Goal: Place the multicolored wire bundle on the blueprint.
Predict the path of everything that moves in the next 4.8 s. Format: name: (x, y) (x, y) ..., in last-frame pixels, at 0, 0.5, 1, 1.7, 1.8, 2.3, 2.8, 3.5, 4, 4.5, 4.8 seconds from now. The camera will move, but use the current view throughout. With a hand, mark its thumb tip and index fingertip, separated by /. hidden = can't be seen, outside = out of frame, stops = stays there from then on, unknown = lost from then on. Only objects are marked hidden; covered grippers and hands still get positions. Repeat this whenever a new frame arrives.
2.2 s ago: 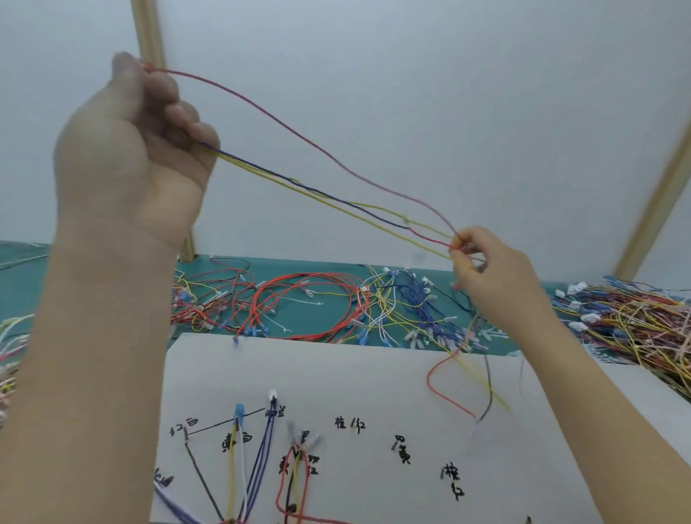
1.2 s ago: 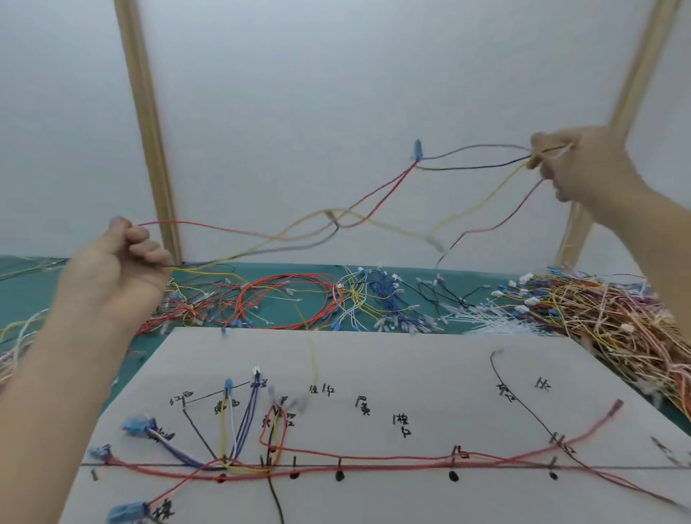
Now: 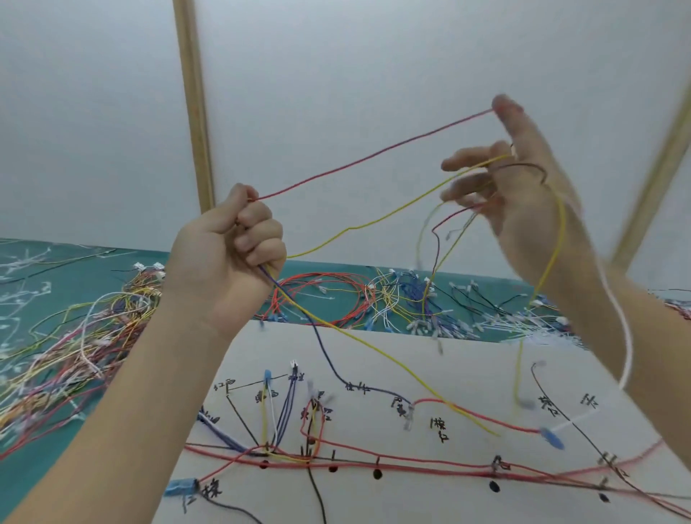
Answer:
multicolored wire bundle: (367, 227) (301, 340) (221, 476) (277, 388) (280, 388) (287, 389) (256, 465) (150, 466) (212, 459) (253, 464) (275, 467)

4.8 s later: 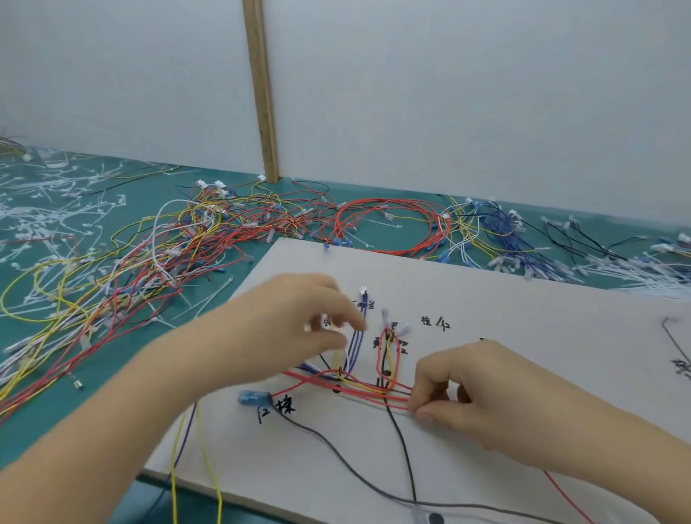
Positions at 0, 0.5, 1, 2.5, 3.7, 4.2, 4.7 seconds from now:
multicolored wire bundle: (351, 394) (393, 397) (425, 399) (506, 405) (492, 397) (494, 406) (478, 414)
left hand: (352, 337)/(375, 334) (389, 384)/(403, 375) (394, 383)/(399, 384) (494, 413)/(490, 412) (514, 371)/(529, 373) unknown
right hand: (409, 401)/(406, 417) (416, 400)/(404, 407) (491, 415)/(487, 424) (585, 418)/(579, 402) (523, 361)/(524, 367) stops

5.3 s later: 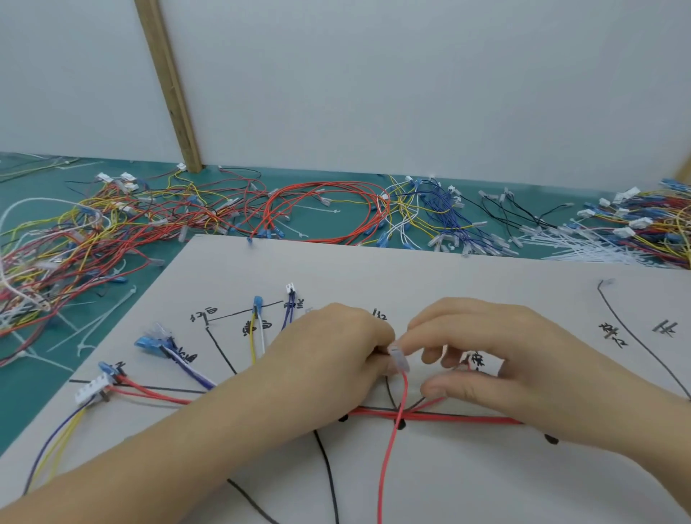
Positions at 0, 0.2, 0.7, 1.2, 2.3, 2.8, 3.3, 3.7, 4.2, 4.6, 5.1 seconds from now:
multicolored wire bundle: (399, 408) (401, 408) (375, 402) (375, 400) (408, 418) (432, 413) (433, 415) (435, 415) (413, 414) (149, 412) (55, 455)
left hand: (395, 343)/(386, 350) (390, 333)/(386, 340) (399, 314)/(370, 322) (366, 292)/(377, 294) (414, 402)/(402, 388) (422, 409)/(419, 416) (422, 407)/(422, 419) (420, 407)/(426, 418) (415, 400)/(424, 400) (167, 148)/(187, 152) (178, 198)/(193, 200)
right hand: (418, 391)/(382, 353) (398, 351)/(374, 353) (393, 286)/(384, 283) (369, 296)/(357, 296) (423, 438)/(423, 461) (520, 399)/(523, 414) (566, 414)/(576, 413) (552, 419)/(560, 410) (430, 388)/(409, 408) (208, 380)/(186, 408) (40, 407)/(105, 420)

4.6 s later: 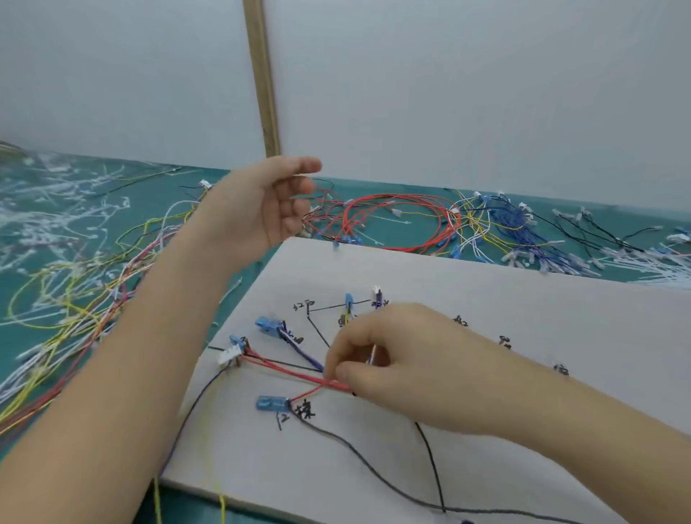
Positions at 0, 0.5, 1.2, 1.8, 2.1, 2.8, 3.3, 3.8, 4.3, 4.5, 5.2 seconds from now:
multicolored wire bundle: (292, 375) (213, 401) (272, 391) (348, 384) (347, 376) (400, 381) (488, 412) (480, 410) (433, 395) (416, 384) (386, 372)
left hand: (300, 164)/(321, 169) (294, 205)/(308, 207) (326, 227)/(342, 239) (337, 238)/(351, 250) (339, 241)/(352, 252) (348, 254)/(359, 261) (476, 418)/(480, 415) (466, 417)/(462, 391) (392, 384)/(389, 389) (364, 380)/(376, 370) (364, 382)/(359, 363)
right hand: (334, 356)/(317, 376) (201, 362)/(247, 379) (273, 401)/(299, 397) (342, 421)/(367, 452) (355, 444)/(357, 469) (554, 388)/(526, 419) (515, 417)/(526, 450) (539, 427)/(535, 453) (511, 430)/(484, 413) (518, 421)/(500, 425) (508, 334)/(476, 332)

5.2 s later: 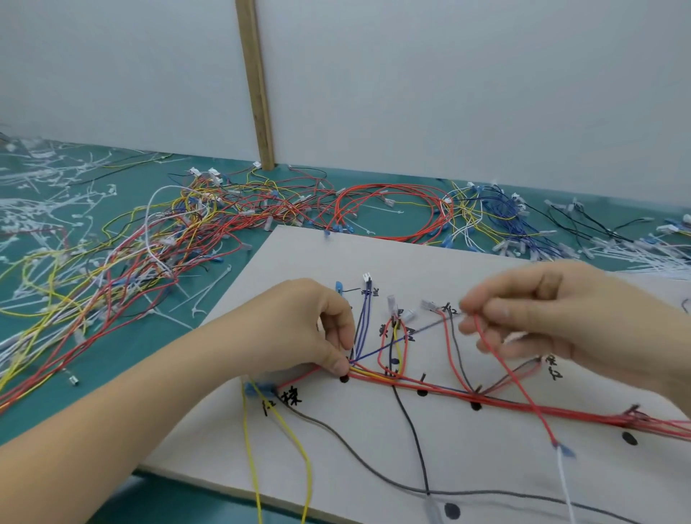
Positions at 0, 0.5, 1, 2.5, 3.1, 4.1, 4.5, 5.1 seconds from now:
multicolored wire bundle: (373, 359) (351, 356) (335, 361) (316, 364) (316, 366) (359, 371) (375, 376) (412, 384)
left hand: (352, 370)/(347, 350) (348, 343)/(329, 299) (310, 267)/(318, 260) (286, 283)/(286, 299) (294, 295)/(297, 301) (362, 366)/(355, 362) (367, 357)/(368, 366) (378, 405)/(376, 413)
right hand: (493, 319)/(463, 317) (370, 272)/(370, 275) (364, 276)/(365, 267) (302, 306)/(284, 314) (322, 343)/(324, 351) (377, 400)/(375, 409) (451, 408)/(426, 416) (612, 417)/(578, 410)

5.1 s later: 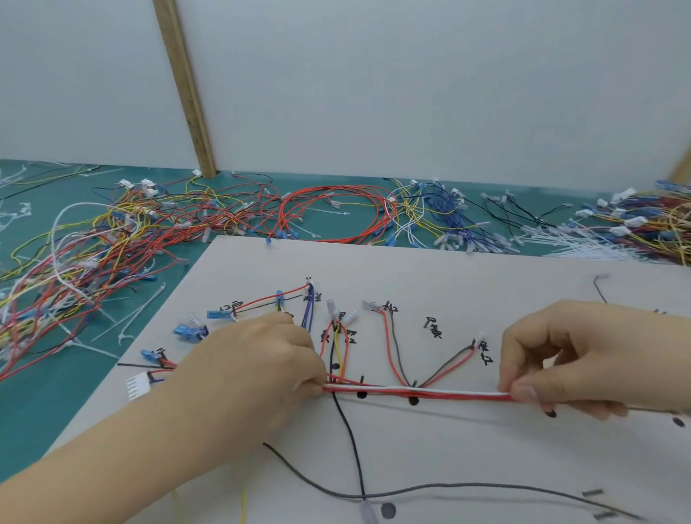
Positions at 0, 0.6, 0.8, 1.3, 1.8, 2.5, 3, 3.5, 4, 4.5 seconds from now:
multicolored wire bundle: (345, 388) (294, 364) (314, 379) (323, 381) (333, 383) (339, 384) (347, 384) stops
left hand: (315, 414)/(314, 422) (475, 380)/(478, 387) (502, 381)/(507, 391) (523, 383)/(525, 387) (523, 372)/(530, 381) (532, 386)/(531, 390) (551, 389)/(528, 382) (543, 383)/(531, 385) (543, 384)/(536, 390) (546, 384)/(547, 390)
right hand: (521, 396)/(497, 392) (572, 419)/(566, 412) (563, 416)/(551, 407) (563, 388)/(564, 385) (568, 388)/(570, 381) (562, 387)/(555, 372) (532, 371)/(545, 369) (555, 387)/(550, 400) (547, 397)/(547, 401) (545, 404)/(545, 398)

